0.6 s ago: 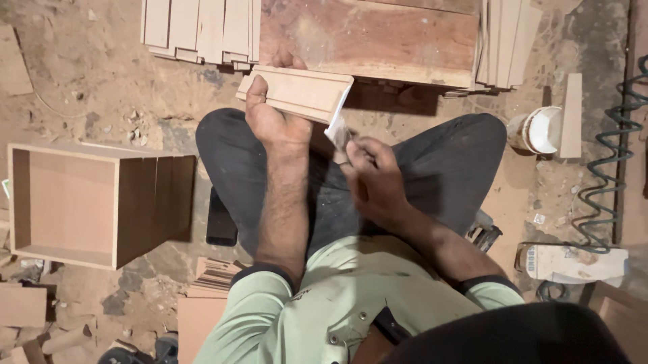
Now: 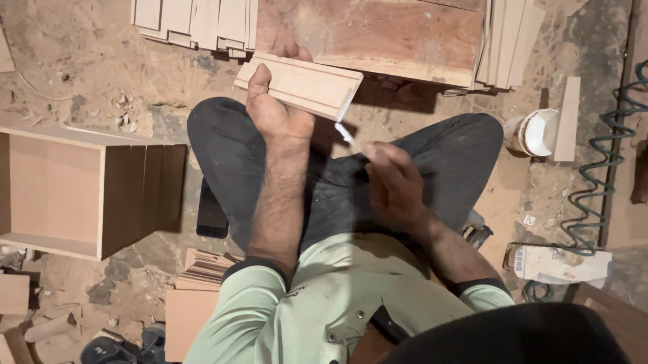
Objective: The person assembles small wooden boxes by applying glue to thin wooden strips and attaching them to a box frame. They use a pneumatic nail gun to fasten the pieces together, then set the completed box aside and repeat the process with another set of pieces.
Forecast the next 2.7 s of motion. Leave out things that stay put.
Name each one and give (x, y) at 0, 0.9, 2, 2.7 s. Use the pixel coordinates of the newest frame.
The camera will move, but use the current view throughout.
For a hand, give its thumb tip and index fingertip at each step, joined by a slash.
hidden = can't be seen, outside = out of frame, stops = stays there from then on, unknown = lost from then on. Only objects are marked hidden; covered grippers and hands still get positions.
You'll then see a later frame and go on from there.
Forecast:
bunch of thin wooden strips: (300, 86) (336, 111) (377, 103) (416, 9)
small wooden glue spreader: (351, 141) (434, 101) hidden hidden
left hand: (263, 69)/(279, 39) (306, 82)/(327, 65) (371, 102)/(369, 73) (424, 95)/(419, 79)
right hand: (369, 162)/(367, 148) (437, 129)/(446, 120) (396, 143)/(400, 95) (451, 19)/outside

